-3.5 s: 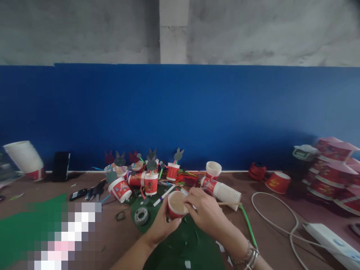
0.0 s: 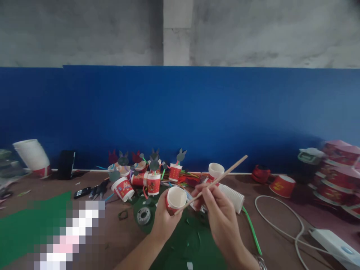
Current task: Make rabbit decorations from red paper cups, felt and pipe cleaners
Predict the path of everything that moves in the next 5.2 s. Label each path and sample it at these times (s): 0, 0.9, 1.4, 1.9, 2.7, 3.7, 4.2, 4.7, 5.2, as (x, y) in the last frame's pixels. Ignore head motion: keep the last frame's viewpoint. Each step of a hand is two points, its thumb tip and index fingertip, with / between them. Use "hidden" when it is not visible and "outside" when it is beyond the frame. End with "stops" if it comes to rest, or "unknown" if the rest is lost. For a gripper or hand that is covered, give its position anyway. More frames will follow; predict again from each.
red paper cup: hidden (177, 203) (181, 207) (182, 208) (177, 204) (178, 204) (181, 209) (183, 213) (181, 207)
wooden stick: (213, 184) (192, 192) (193, 194) (189, 188) (192, 204) (192, 203) (192, 209) (191, 212) (196, 206)
right hand: (203, 190)/(196, 194) (189, 194)/(187, 193) (186, 199)/(186, 201) (190, 192)/(187, 191) (197, 203)/(194, 207) (201, 209)/(193, 211) (197, 211)/(187, 208) (198, 214)/(188, 212) (209, 210)/(200, 216)

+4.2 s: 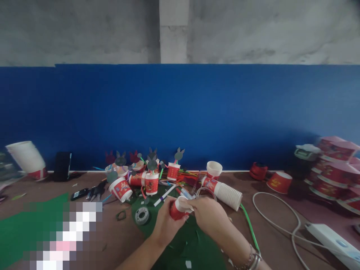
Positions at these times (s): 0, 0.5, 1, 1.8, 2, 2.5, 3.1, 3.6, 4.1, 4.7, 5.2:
red paper cup: (179, 208) (181, 212) (179, 206) (176, 205) (170, 199) (174, 205) (179, 213) (176, 206) (179, 212) (174, 204) (168, 200)
wooden stick: (190, 208) (190, 210) (194, 204) (170, 197) (182, 195) (189, 203) (180, 213) (184, 206) (179, 212) (187, 204) (178, 243)
left hand: (185, 215)/(179, 203) (188, 219)/(182, 206) (183, 211)/(175, 202) (185, 214)/(177, 195) (179, 207)/(171, 191) (183, 216)/(175, 193) (188, 224)/(186, 209) (186, 217)/(186, 208) (187, 222)/(185, 209) (184, 213)/(182, 203) (168, 194)/(173, 196)
right hand: (196, 210)/(186, 207) (197, 213)/(187, 210) (207, 209)/(199, 214) (179, 202)/(178, 209) (190, 195)/(187, 202) (200, 202)/(200, 209) (196, 210)/(195, 216) (197, 204)/(197, 209) (193, 209)/(195, 214) (201, 201)/(204, 207) (199, 199)/(194, 197)

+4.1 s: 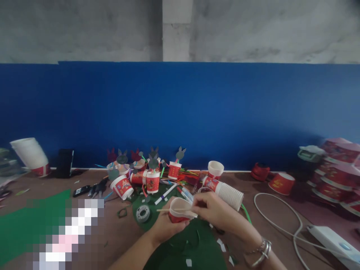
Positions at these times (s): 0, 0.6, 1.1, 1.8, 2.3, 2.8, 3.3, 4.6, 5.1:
red paper cup: (180, 211) (175, 203) (169, 199) (168, 196) (167, 196) (168, 196) (168, 196) (167, 194) (164, 193)
wooden stick: (180, 211) (188, 203) (179, 241) (179, 241) (179, 241) (179, 241) (179, 241) (179, 241) (176, 231)
black-handled scissors: (217, 221) (217, 221) hidden hidden (193, 233) (182, 231) (181, 231) (208, 233) (215, 229)
left hand: (188, 221)/(186, 208) (185, 212)/(183, 202) (169, 192)/(173, 195) (167, 193)/(171, 195) (166, 191)/(171, 193) (167, 191)/(177, 198) (167, 190)/(176, 197) (170, 191)/(171, 194) (174, 199)/(164, 187)
right hand: (194, 208)/(196, 213) (202, 201)/(205, 206) (200, 199)/(195, 196) (198, 196)/(196, 197) (176, 213)/(185, 213) (170, 216)/(177, 219) (169, 215)/(179, 219) (195, 217)/(198, 214) (185, 236)/(175, 219)

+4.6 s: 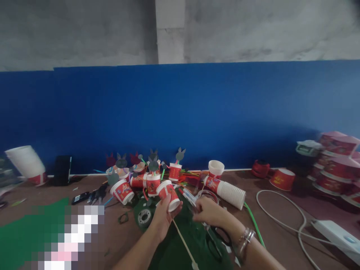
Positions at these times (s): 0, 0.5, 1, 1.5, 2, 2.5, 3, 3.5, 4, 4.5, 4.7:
red paper cup: (169, 197) (165, 195) (175, 202) (179, 206) (180, 208) (181, 208) stops
wooden stick: (184, 244) (179, 234) (212, 180) (208, 198) (204, 201) (204, 201) (203, 201) (201, 203) (204, 201) (195, 212) (187, 206)
black-handled scissors: (212, 233) (225, 221) stops
left hand: (171, 193)/(173, 196) (176, 202)/(166, 190) (183, 209)/(171, 191) (187, 212)/(176, 194) (189, 214)/(179, 196) (189, 215)/(180, 196) (189, 216)/(179, 197) (188, 215)/(181, 200) (188, 214)/(181, 200) (190, 219)/(182, 200) (190, 218)/(182, 200)
right hand: (198, 219)/(201, 215) (189, 239)/(178, 222) (214, 181)/(209, 179) (196, 191)/(201, 205) (192, 195)/(197, 207) (192, 195)/(196, 207) (192, 195)/(197, 207) (189, 199)/(191, 208) (188, 197)/(193, 206) (180, 210)/(181, 216) (190, 208)/(190, 212)

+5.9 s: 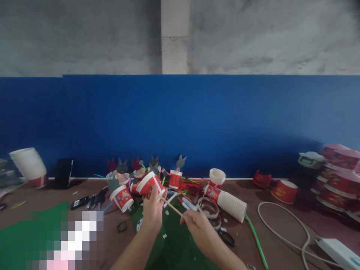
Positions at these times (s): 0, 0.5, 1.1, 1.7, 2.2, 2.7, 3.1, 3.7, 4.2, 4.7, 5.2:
red paper cup: (151, 187) (157, 189) (164, 192) (157, 191) (150, 189) (175, 204) (177, 205) (176, 203) (173, 199) (176, 217) (175, 219)
wooden stick: (173, 208) (176, 210) (179, 211) (180, 207) (190, 190) (172, 206) (172, 205) (184, 188) (193, 183) (194, 201) (190, 200)
left hand: (155, 184)/(155, 183) (160, 187)/(162, 187) (164, 190)/(167, 189) (157, 187)/(163, 189) (149, 185)/(156, 185) (174, 196)/(186, 207) (177, 198)/(187, 208) (174, 195)/(188, 202) (183, 201)/(177, 193) (186, 230)/(175, 205) (185, 230)/(173, 199)
right hand: (185, 215)/(182, 227) (184, 217)/(184, 229) (186, 215)/(186, 229) (191, 213)/(189, 223) (205, 200)/(208, 212) (185, 216)/(185, 205) (185, 216)/(185, 206) (178, 214)/(181, 206) (198, 200)/(192, 200) (210, 209)/(206, 207) (197, 195)/(194, 196)

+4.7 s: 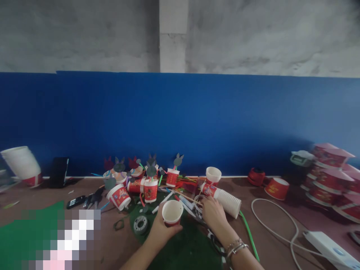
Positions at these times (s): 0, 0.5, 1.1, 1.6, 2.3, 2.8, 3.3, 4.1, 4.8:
orange pipe cleaner: hidden hidden (180, 191) (176, 203) (172, 209) (173, 209) (173, 209) (173, 210) (178, 209)
green pipe cleaner: hidden hidden hidden hidden hidden hidden hidden (182, 189) (171, 206)
left hand: (183, 227)/(172, 203) (181, 227)/(169, 197) (158, 203)/(165, 200) (162, 201)/(166, 197) (153, 199)/(165, 199) (155, 199)/(166, 200) (155, 198)/(167, 200) (155, 198)/(167, 200) (160, 200)/(168, 196)
right hand: (206, 206)/(202, 205) (193, 193)/(190, 194) (186, 194)/(185, 193) (191, 206)/(189, 208) (189, 192)/(184, 185) (188, 187)/(185, 184) (189, 184)/(187, 186) (190, 192)/(187, 191) (185, 186)/(184, 191)

